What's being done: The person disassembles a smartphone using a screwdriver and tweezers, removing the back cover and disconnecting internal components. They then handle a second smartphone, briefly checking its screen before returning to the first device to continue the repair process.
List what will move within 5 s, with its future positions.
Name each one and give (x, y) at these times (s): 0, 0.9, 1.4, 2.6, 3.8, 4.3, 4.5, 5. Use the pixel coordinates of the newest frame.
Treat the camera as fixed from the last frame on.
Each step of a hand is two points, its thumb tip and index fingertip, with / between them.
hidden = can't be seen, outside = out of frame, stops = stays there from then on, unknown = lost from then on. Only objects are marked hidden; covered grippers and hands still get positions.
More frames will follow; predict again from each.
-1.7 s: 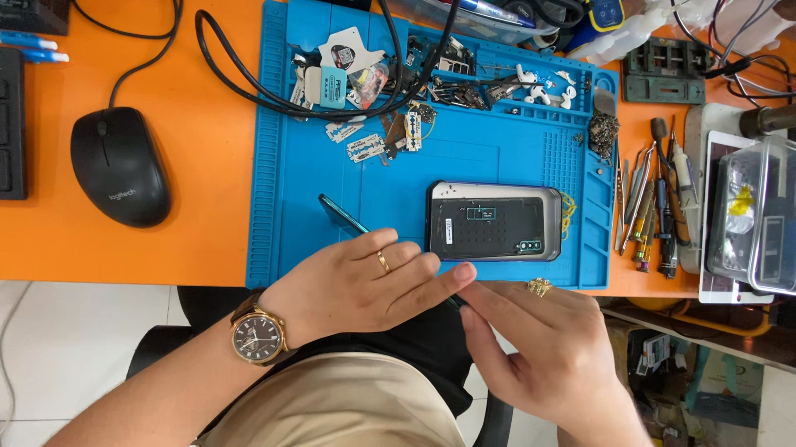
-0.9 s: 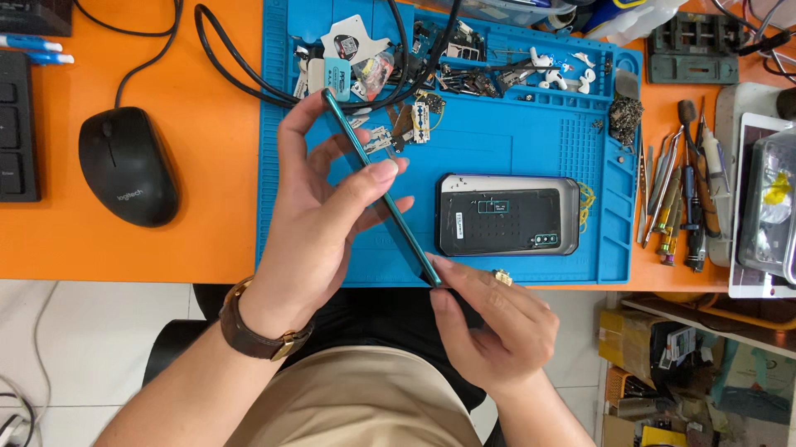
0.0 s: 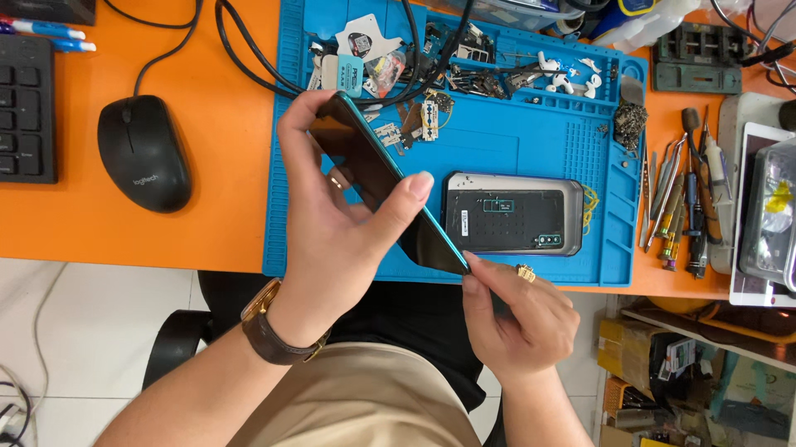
Samsung smartphone body: (383, 186) (396, 224) (425, 244) (448, 236) (411, 261) (420, 260) (416, 259) (388, 241)
teal phone midframe: (400, 180) (408, 214) (434, 237) (462, 227) hidden hidden hidden (392, 233)
left hand: (419, 177)/(342, 108) (418, 266)/(410, 201) (417, 282)/(444, 227) (444, 264)/(438, 192) (441, 251)/(488, 252) (446, 250)/(496, 243) (444, 252)/(475, 239) (400, 254)/(358, 176)
right hand: (473, 271)/(475, 263) (426, 266)/(427, 278) (464, 267)/(465, 285) (501, 260)/(507, 249) (503, 292)/(501, 277) (515, 289)/(501, 275) (510, 280)/(498, 270) (457, 276)/(420, 249)

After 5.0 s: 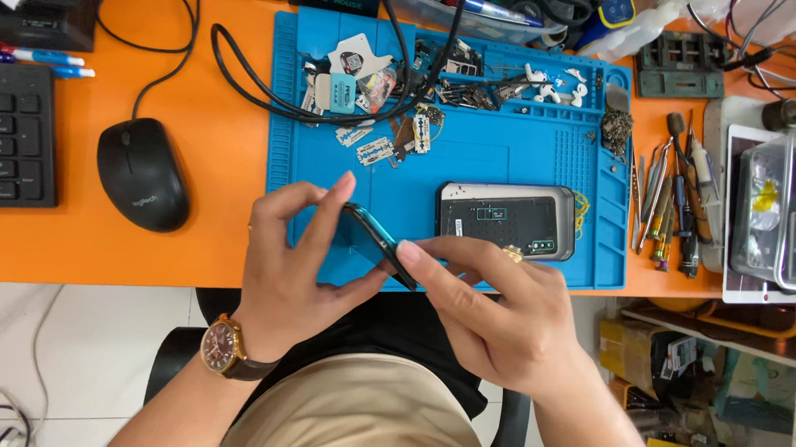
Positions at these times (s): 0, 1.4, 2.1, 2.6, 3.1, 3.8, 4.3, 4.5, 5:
Samsung smartphone body: (377, 246) (276, 273) (231, 210) (225, 207) (207, 216) (336, 260) (369, 257) (367, 259) (382, 283)
teal phone midframe: (382, 238) (516, 219) (497, 223) stops
orange flex ribbon cable: hidden (309, 243) (270, 219) (265, 214) (240, 221) (340, 281) (374, 284) (375, 279) (386, 303)
left hand: (391, 259)/(346, 183) (321, 320)/(246, 216) (208, 253)/(224, 154) (192, 238)/(220, 149) (138, 223)/(230, 150) (272, 239)/(385, 219) (309, 223)/(418, 220) (312, 218)/(417, 215) (335, 253)/(431, 278)
right hand: (445, 278)/(407, 253) (589, 243)/(597, 221) (578, 240)/(576, 224) (573, 234)/(569, 242) (589, 233)/(587, 227) (607, 254)/(626, 238) (600, 249)/(602, 236) (595, 247)/(593, 236) (609, 282)/(604, 277)

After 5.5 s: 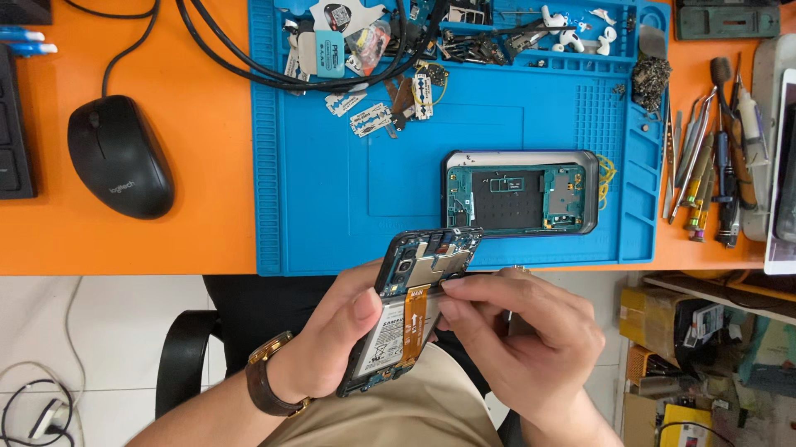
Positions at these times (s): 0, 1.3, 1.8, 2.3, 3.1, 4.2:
Samsung smartphone body: (408, 310) (414, 306) (371, 244) (362, 244) (357, 234) (342, 233)
orange flex ribbon cable: (414, 325) (420, 325) (384, 262) (373, 254) (370, 241) (364, 240)
left hand: (372, 295)/(448, 268) (373, 278)/(453, 303) (319, 197)/(430, 229) (316, 220)/(394, 197) (302, 220)/(383, 182) (272, 202)/(379, 174)
right hand: (445, 294)/(452, 289) (472, 281)/(481, 312) (437, 317)/(447, 310) (385, 320)/(394, 308) (390, 309)/(396, 298) (387, 343)/(412, 300)

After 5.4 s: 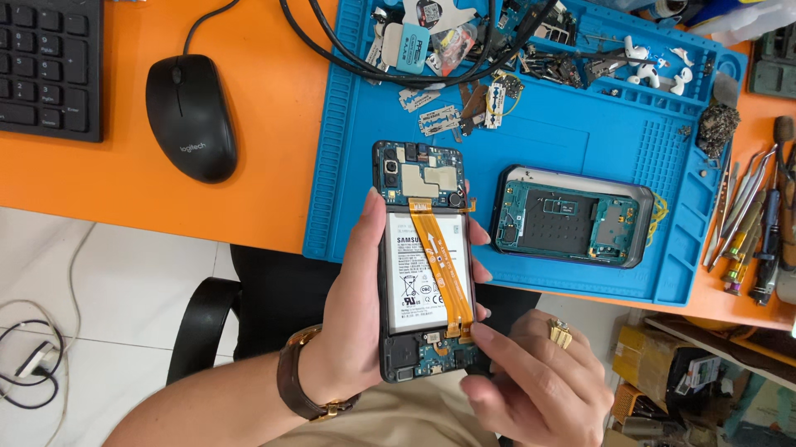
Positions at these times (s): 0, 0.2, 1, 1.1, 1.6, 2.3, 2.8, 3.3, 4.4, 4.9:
Samsung smartphone body: (425, 261) (414, 261) (417, 261) (418, 261) (413, 258) (410, 259) (410, 264) (419, 265) (433, 361) (448, 361)
orange flex ribbon cable: (440, 263) (436, 270) (439, 272) (439, 272) (435, 266) (429, 274) (432, 279) (437, 284) (437, 372) (457, 377)
left hand: (371, 198)/(468, 212) (365, 235)/(445, 196) (389, 299)/(437, 210) (390, 298)/(437, 209) (367, 271)/(424, 196) (352, 268)/(441, 206) (359, 315)/(437, 215) (366, 266)/(454, 212) (470, 320)/(473, 367) (481, 319)/(497, 358)
right hand: (463, 372)/(485, 329) (462, 330)/(472, 323) (447, 324)/(461, 310) (448, 321)/(459, 311) (466, 329)/(474, 315) (459, 321)/(468, 315) (453, 318)/(463, 303) (510, 341)/(500, 310) (493, 339)/(476, 353) (505, 344)/(498, 335)

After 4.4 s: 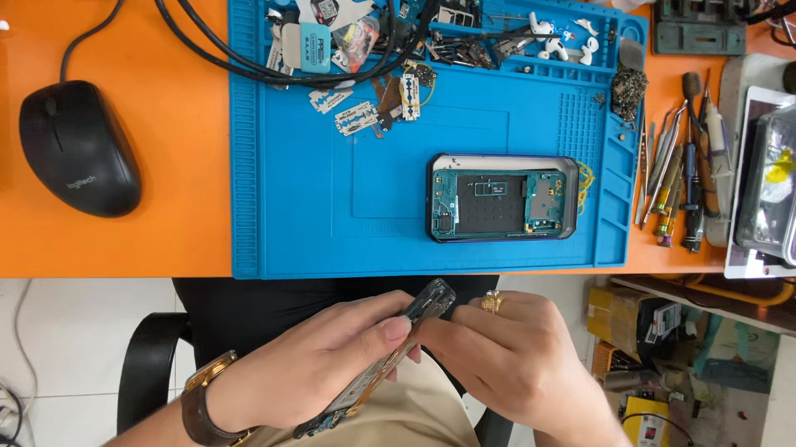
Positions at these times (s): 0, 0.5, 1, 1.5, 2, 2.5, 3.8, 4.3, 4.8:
Samsung smartphone body: (376, 363) (388, 360) (397, 355) (404, 351) (402, 356) (402, 349) (314, 248) (289, 253) (257, 254)
teal phone midframe: (499, 202) (499, 202) (499, 202) (499, 202) (499, 202) (499, 202) (511, 214) (490, 217) (496, 209)
black phone back cover stacked on a gray case: (501, 197) (501, 197) (501, 197) (501, 197) (501, 197) (501, 197) (512, 209) (494, 213) (495, 207)
orange flex ribbon cable: (381, 372) (398, 375) (395, 376) (407, 370) (409, 371) (470, 399) (496, 214) (485, 210) (481, 207)
left hand: (405, 315)/(419, 361) (411, 313)/(441, 348) (427, 314)/(439, 348) (419, 305)/(457, 330) (433, 308)/(439, 357) (405, 293)/(464, 334) (262, 199)/(371, 191) (238, 208)/(339, 190) (197, 228)/(305, 208)
right hand: (429, 331)/(417, 347) (443, 333)/(436, 325) (452, 316)/(447, 331) (466, 324)/(452, 324) (462, 319)/(454, 330) (550, 389)/(548, 380) (521, 264)/(559, 156) (490, 267)/(543, 177) (495, 257)/(530, 164)

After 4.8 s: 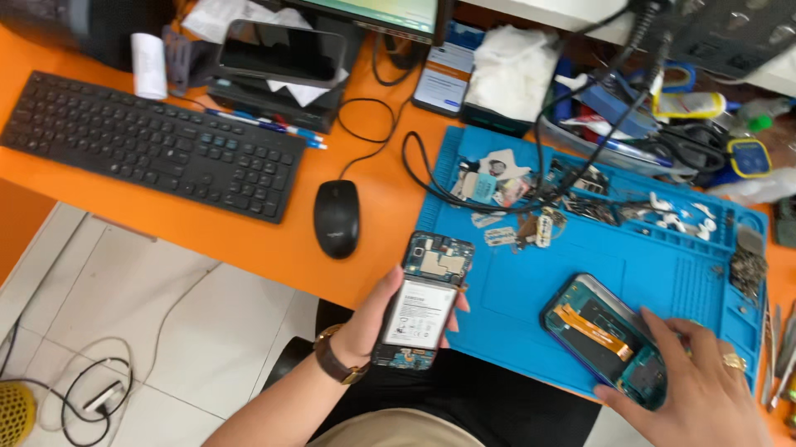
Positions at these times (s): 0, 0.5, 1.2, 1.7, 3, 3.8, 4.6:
Samsung smartphone body: (423, 300) (421, 300) (402, 304) (405, 309) (405, 310) (400, 308) (456, 318)
teal phone midframe: (607, 341) (614, 333) (440, 130) (428, 101) (440, 98) (431, 114) (431, 114)
black phone back cover stacked on a gray case: (606, 339) (612, 333) (438, 134) (427, 106) (438, 104) (431, 117) (431, 117)
orange flex ribbon cable: (592, 333) (605, 324) (446, 129) (430, 81) (444, 82) (436, 97) (436, 97)
left hand: (400, 270)/(461, 280) (399, 264)/(464, 276) (373, 272)/(444, 273) (375, 274)/(450, 274) (376, 273)/(454, 273) (373, 268)/(450, 276) (420, 285)/(489, 286)
right hand: (600, 388)/(648, 309) (596, 375)/(664, 315) (416, 166)/(494, 121) (393, 107)/(475, 54) (410, 119)/(487, 55) (425, 104)/(476, 114) (494, 373)/(475, 333)

